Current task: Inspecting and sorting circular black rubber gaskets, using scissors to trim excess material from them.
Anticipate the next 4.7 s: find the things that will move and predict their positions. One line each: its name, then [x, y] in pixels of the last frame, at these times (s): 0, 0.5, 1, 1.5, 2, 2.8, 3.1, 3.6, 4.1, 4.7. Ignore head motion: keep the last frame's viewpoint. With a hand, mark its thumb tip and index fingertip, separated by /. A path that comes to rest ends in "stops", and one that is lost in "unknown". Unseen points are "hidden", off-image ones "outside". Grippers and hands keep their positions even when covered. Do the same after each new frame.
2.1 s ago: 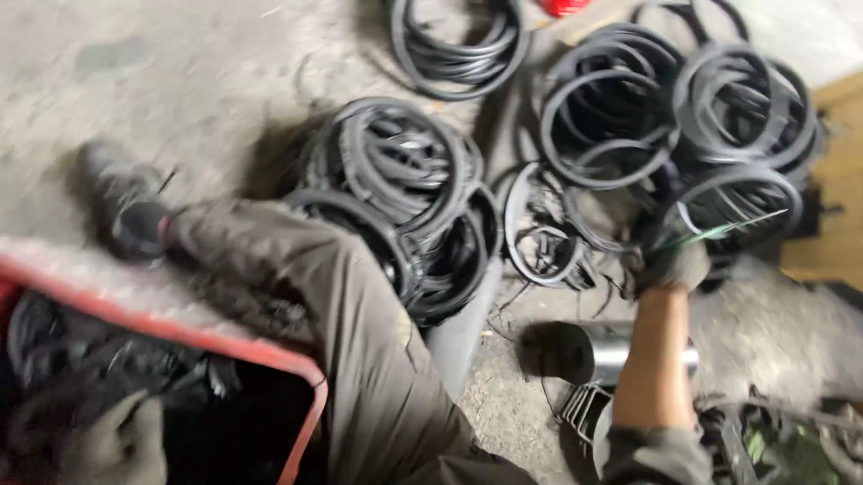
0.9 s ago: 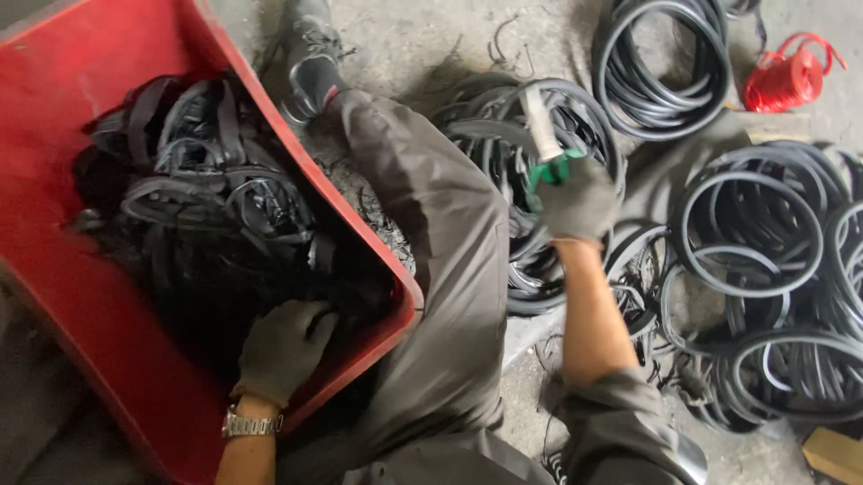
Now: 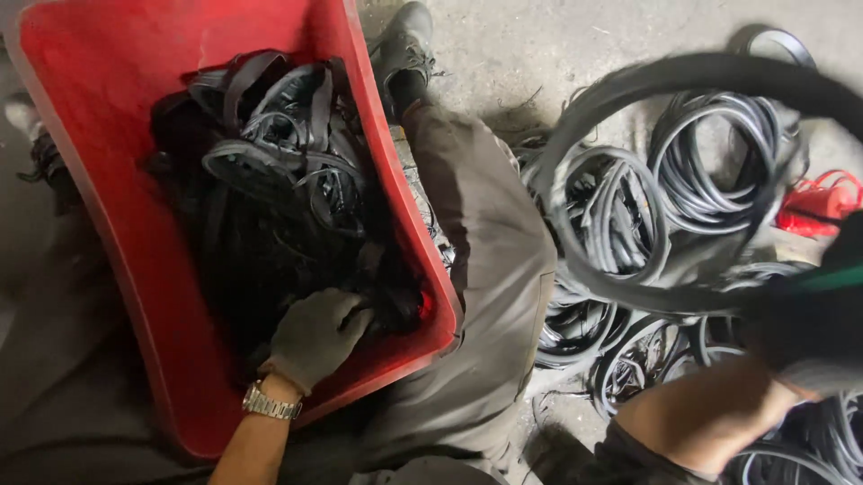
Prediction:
green-handled scissors: [732, 250] [792, 311] [355, 211] [324, 270] [348, 295] [237, 342] stops
black rubber gasket with ragged edge: [613, 177] [635, 114] [268, 203] [250, 201] [231, 198] [263, 143] [280, 188] [322, 217] [415, 115] [297, 173]
left hand: [366, 315]/[358, 304] [313, 260]/[321, 234] [96, 249]/[135, 247] [144, 225]/[141, 207] [99, 226]/[127, 218] [28, 243]/[48, 200] [237, 235]/[217, 204] [233, 241]/[264, 243] [312, 376]/[295, 374] [137, 128]/[118, 83]

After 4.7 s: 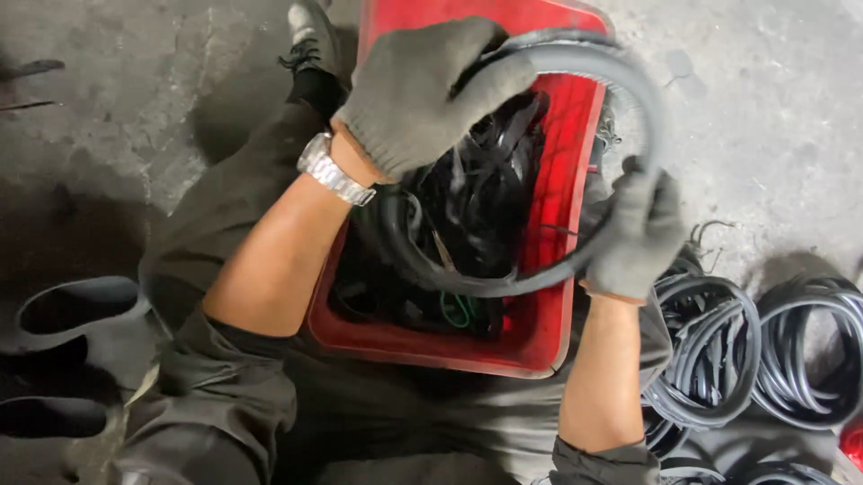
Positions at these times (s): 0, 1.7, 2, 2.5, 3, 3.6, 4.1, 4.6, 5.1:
black rubber gasket with ragged edge: [512, 162] [487, 93] [474, 93] [422, 75] [200, 115] [384, 100] [505, 129] [498, 119] [434, 62]
left hand: [526, 81]/[498, 44] [351, 30]/[341, 18] [371, 62]/[359, 49] [503, 98]/[480, 90] [468, 54]/[449, 59] [146, 8]/[227, 49] [372, 53]/[395, 72] [493, 134]/[543, 100] outside/[338, 24]
right hand: [645, 182]/[649, 168] [436, 228]/[442, 190] [471, 187]/[469, 194] [518, 141]/[496, 157] [486, 128]/[486, 140] [627, 95]/[610, 62] [680, 146]/[647, 152] [636, 202]/[585, 216] [489, 321]/[486, 320]

